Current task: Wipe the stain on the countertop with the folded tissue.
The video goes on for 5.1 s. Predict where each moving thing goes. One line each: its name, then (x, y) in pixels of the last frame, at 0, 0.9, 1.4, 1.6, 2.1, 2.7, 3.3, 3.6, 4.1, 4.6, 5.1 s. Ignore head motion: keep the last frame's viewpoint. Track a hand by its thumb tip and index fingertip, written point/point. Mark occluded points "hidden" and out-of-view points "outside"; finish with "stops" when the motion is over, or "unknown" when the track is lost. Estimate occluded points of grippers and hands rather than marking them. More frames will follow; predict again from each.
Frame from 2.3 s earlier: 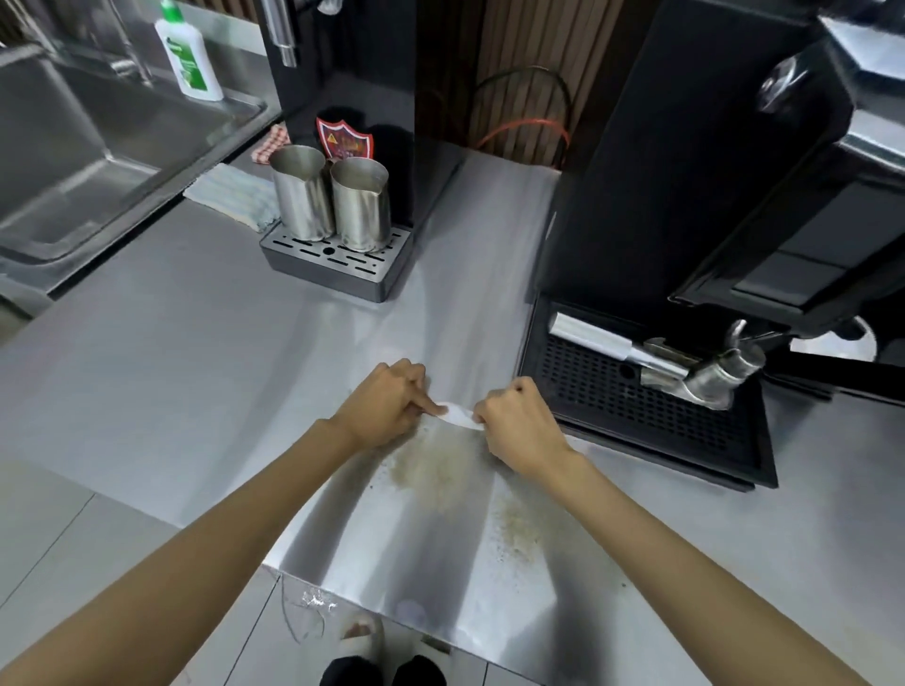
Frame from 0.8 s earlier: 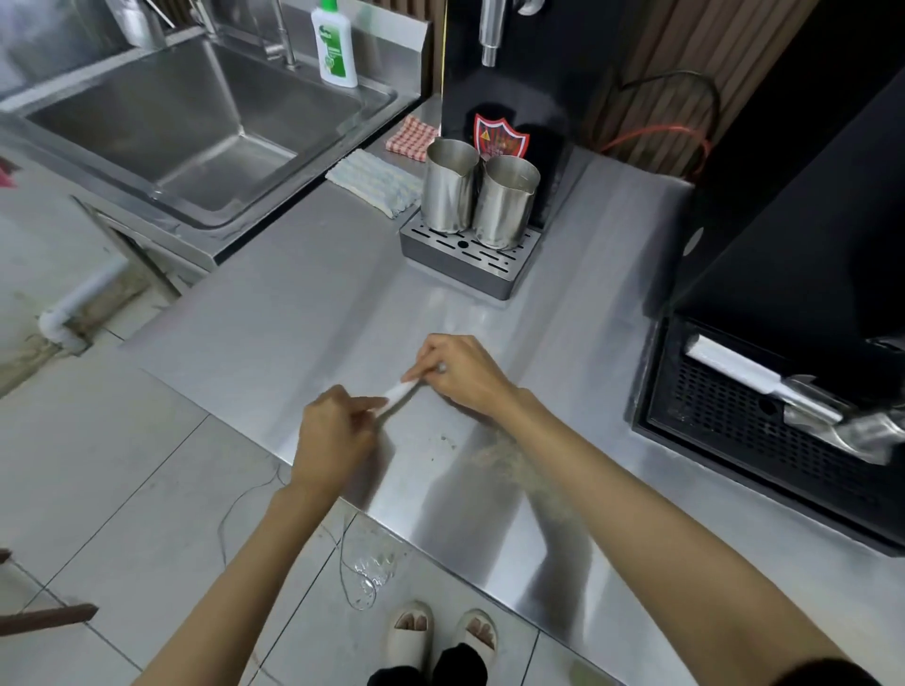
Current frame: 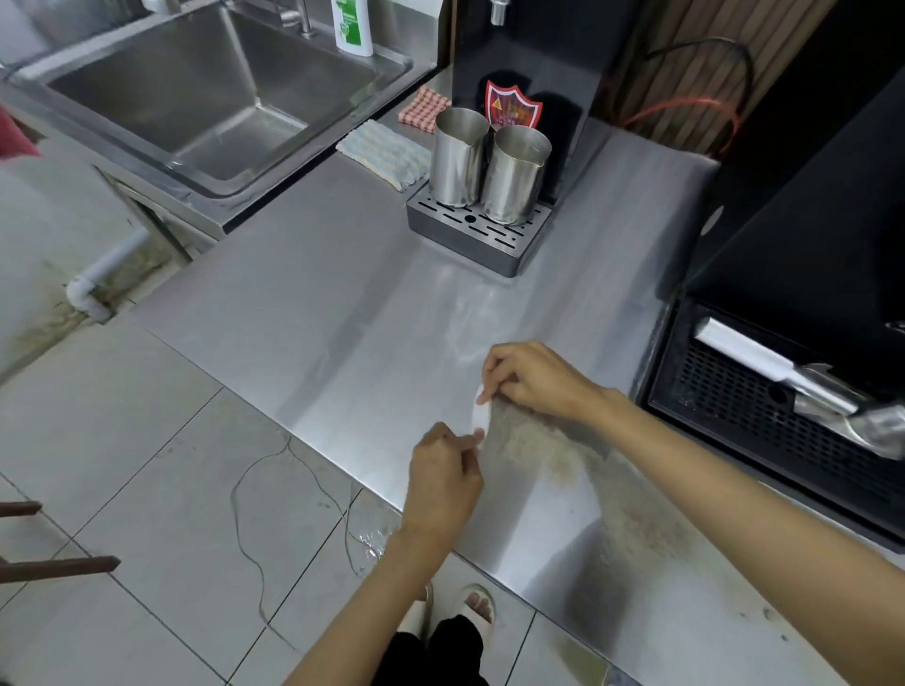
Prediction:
folded white tissue: (481, 417) (524, 361) (565, 402) (569, 442) (489, 418) (598, 481) (660, 522) (511, 467) (478, 478) (594, 543) (724, 578)
left hand: (466, 440)/(479, 419) (486, 377)/(507, 361) (519, 402)/(545, 400) (529, 428)/(555, 432) (451, 430)/(474, 420) (571, 508)/(586, 489) (620, 541)/(642, 517) (465, 491)/(490, 469) (458, 508)/(476, 493) (592, 579)/(594, 545) (718, 616)/(721, 577)
right hand: (507, 385)/(479, 399) (560, 343)/(536, 346) (604, 397)/(574, 387) (608, 443)/(579, 433) (524, 401)/(502, 402) (622, 445)/(596, 456) (695, 486)/(665, 495) (537, 436)/(515, 443) (500, 448)/(476, 456) (608, 493)/(580, 519) (739, 533)/(715, 555)

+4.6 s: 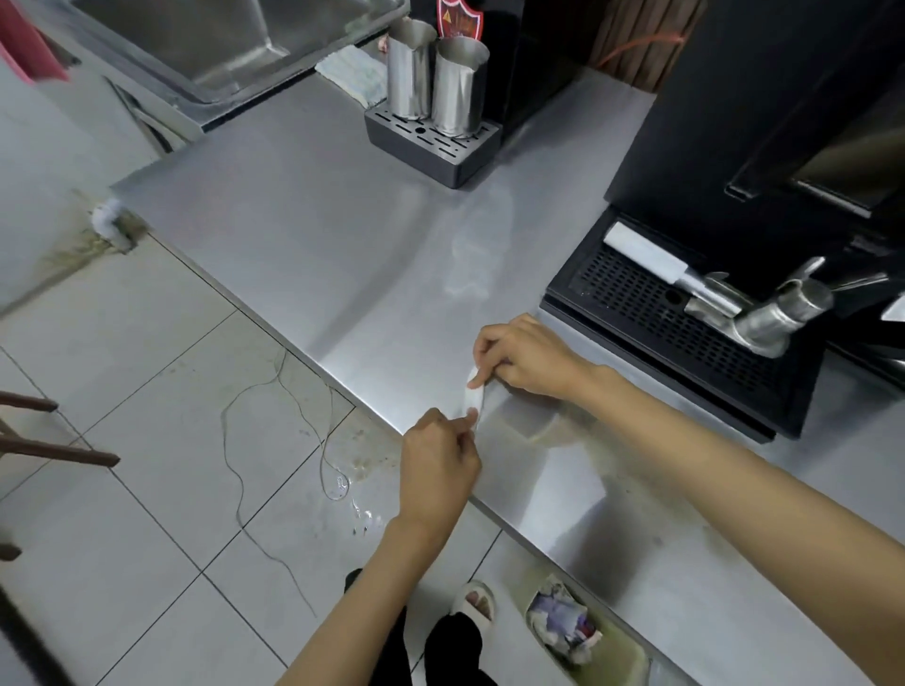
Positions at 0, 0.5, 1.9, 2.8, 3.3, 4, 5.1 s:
folded white tissue: (474, 399) (585, 439) (610, 399) (466, 404) (572, 450) (679, 484) (521, 406)
left hand: (461, 421)/(473, 400) (566, 461)/(581, 436) (577, 385)/(601, 390) (428, 418)/(449, 410) (558, 484)/(566, 465) (648, 499)/(664, 485) (481, 406)/(509, 393)
right hand: (495, 362)/(466, 381) (611, 409)/(584, 423) (654, 415)/(624, 396) (509, 387)/(477, 389) (596, 418)/(573, 433) (708, 463)/(687, 465) (564, 398)/(537, 395)

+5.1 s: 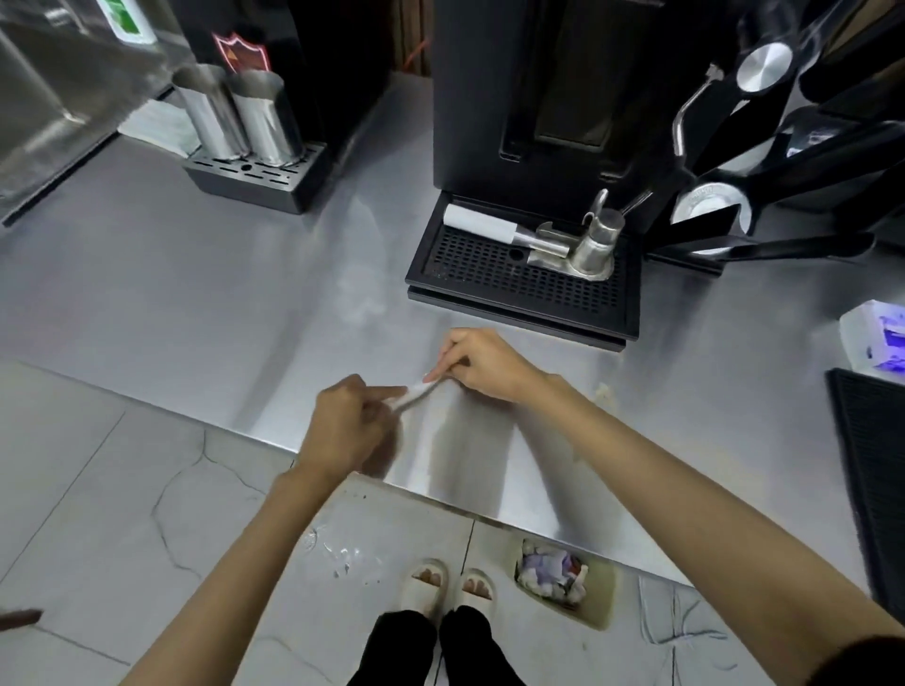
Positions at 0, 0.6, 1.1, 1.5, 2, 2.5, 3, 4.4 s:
folded white tissue: (414, 392) (421, 433) (556, 442) (573, 395) (567, 363) (612, 399) (625, 400) (656, 438)
left hand: (375, 404)/(399, 384) (401, 459)/(419, 437) (550, 472)/(550, 444) (542, 413)/(559, 389) (537, 368)/(551, 358) (575, 393)/(600, 388) (585, 396)/(613, 397) (641, 453)/(653, 440)
right hand: (451, 372)/(426, 378) (452, 393)/(426, 414) (573, 398)/(554, 423) (600, 365)/(576, 380) (597, 372)/(581, 364) (654, 393)/(622, 392) (671, 403)/(638, 393) (695, 420)/(656, 423)

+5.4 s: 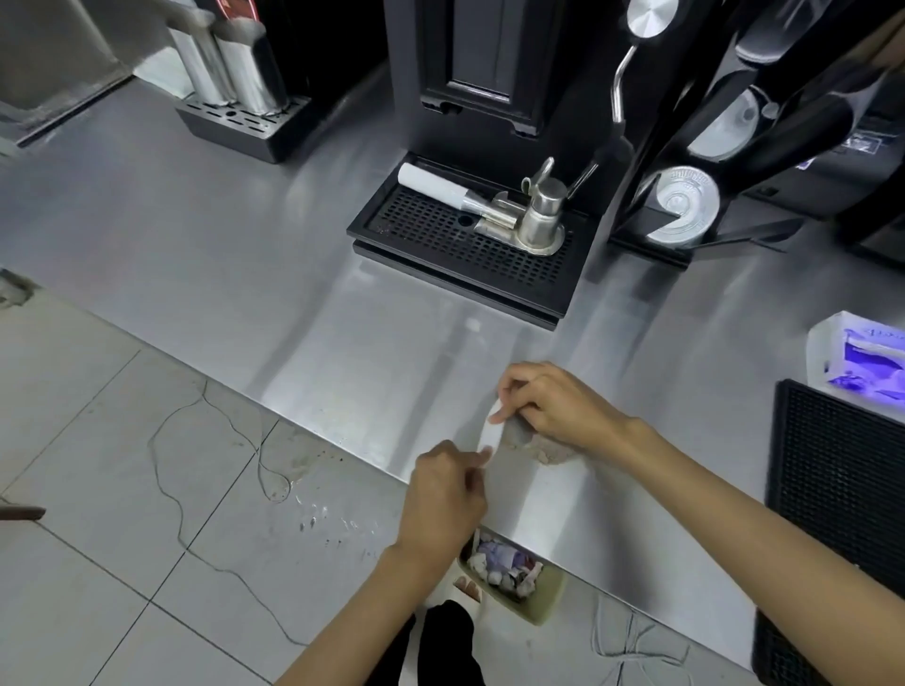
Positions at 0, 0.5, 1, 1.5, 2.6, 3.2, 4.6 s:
folded white tissue: (491, 431) (586, 397) (647, 307) (640, 303) (704, 401) (676, 458) (606, 419)
left hand: (471, 459)/(491, 438) (548, 407)/(571, 391) (617, 291)/(639, 288) (613, 284)/(631, 294) (673, 368)/(706, 382) (665, 409)/(686, 434) (587, 371)/(605, 390)
right hand: (523, 406)/(499, 420) (619, 385)/(596, 380) (692, 316)/(666, 303) (684, 313)/(658, 303) (758, 435)/(732, 408) (688, 502)/(683, 476) (641, 458)/(632, 427)

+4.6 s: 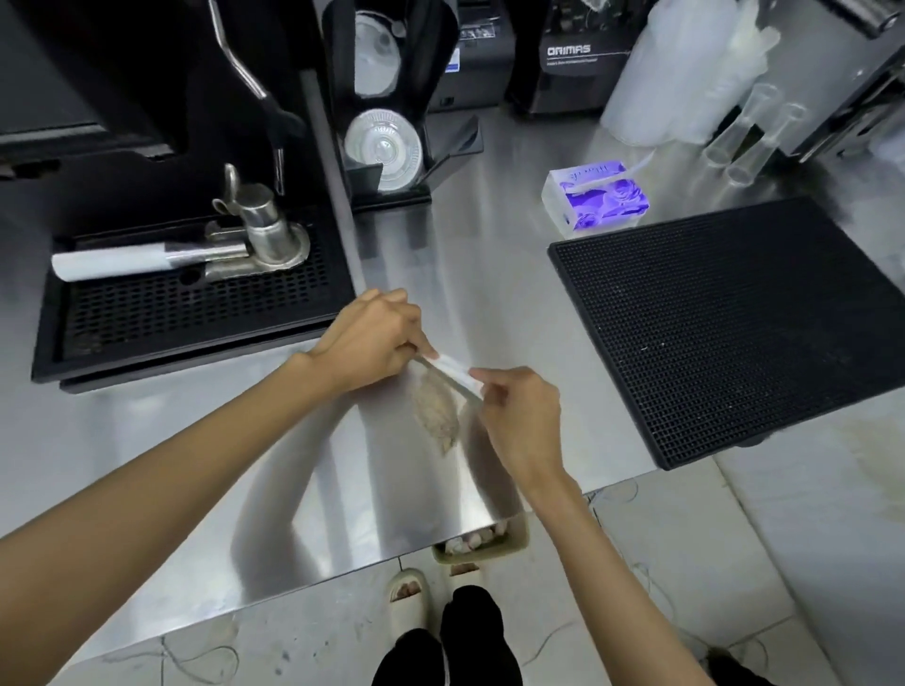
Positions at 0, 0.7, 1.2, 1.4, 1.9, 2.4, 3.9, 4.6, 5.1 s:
folded white tissue: (454, 372) (404, 383) (342, 447) (312, 493) (420, 472) (402, 383) (492, 459) (495, 462) (543, 487)
left hand: (412, 344)/(437, 349) (364, 402)/(385, 389) (309, 494)/(326, 466) (285, 553)/(308, 518) (434, 515)/(435, 489) (380, 432)/(393, 408) (452, 487)/(468, 458) (454, 485)/(474, 460) (500, 509)/(524, 485)
right hand: (499, 384)/(476, 363) (449, 353)/(414, 360) (365, 394)/(340, 417) (334, 437)/(311, 461) (419, 421)/(405, 459) (413, 339)/(394, 360) (529, 432)/(500, 436) (541, 438)/(509, 439) (582, 465)/(552, 465)

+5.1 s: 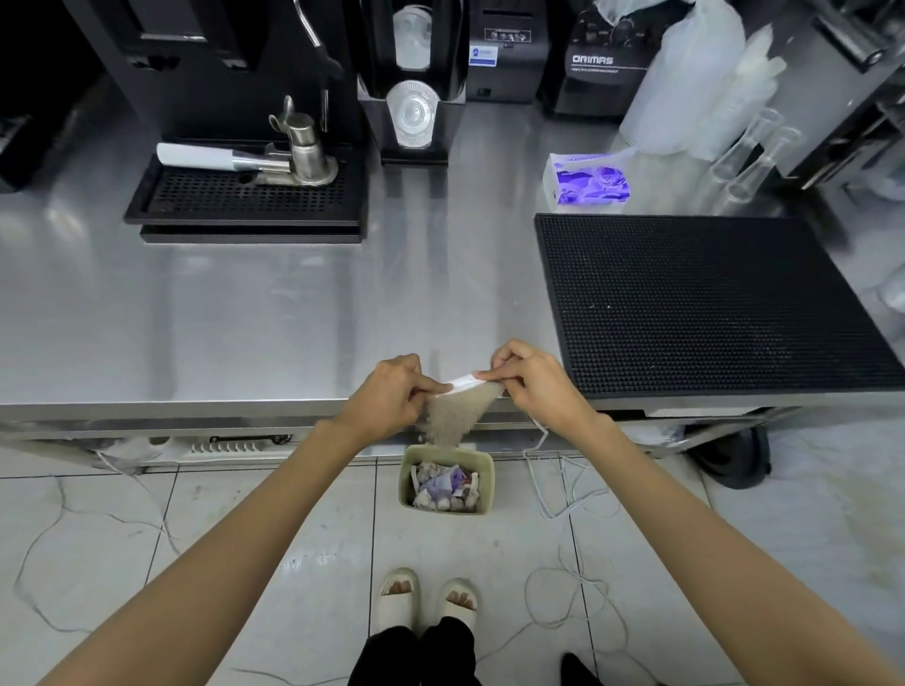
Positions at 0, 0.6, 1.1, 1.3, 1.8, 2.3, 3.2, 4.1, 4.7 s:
folded white tissue: (464, 383) (470, 402) (458, 373) (457, 370) (440, 343) (412, 300) (360, 255) (308, 302) (402, 356)
left hand: (423, 388)/(449, 378) (415, 421)/(449, 408) (415, 374)/(418, 358) (411, 375)/(419, 373) (407, 344)/(410, 334) (378, 290)/(389, 286) (330, 258)/(342, 252) (270, 314)/(286, 304) (372, 371)/(380, 364)
right hand: (502, 375)/(478, 370) (511, 411)/(485, 399) (494, 364)/(472, 349) (492, 355)/(473, 347) (472, 350)/(467, 339) (442, 294)/(439, 291) (392, 241)/(370, 241) (341, 282)/(314, 286) (437, 339)/(411, 344)

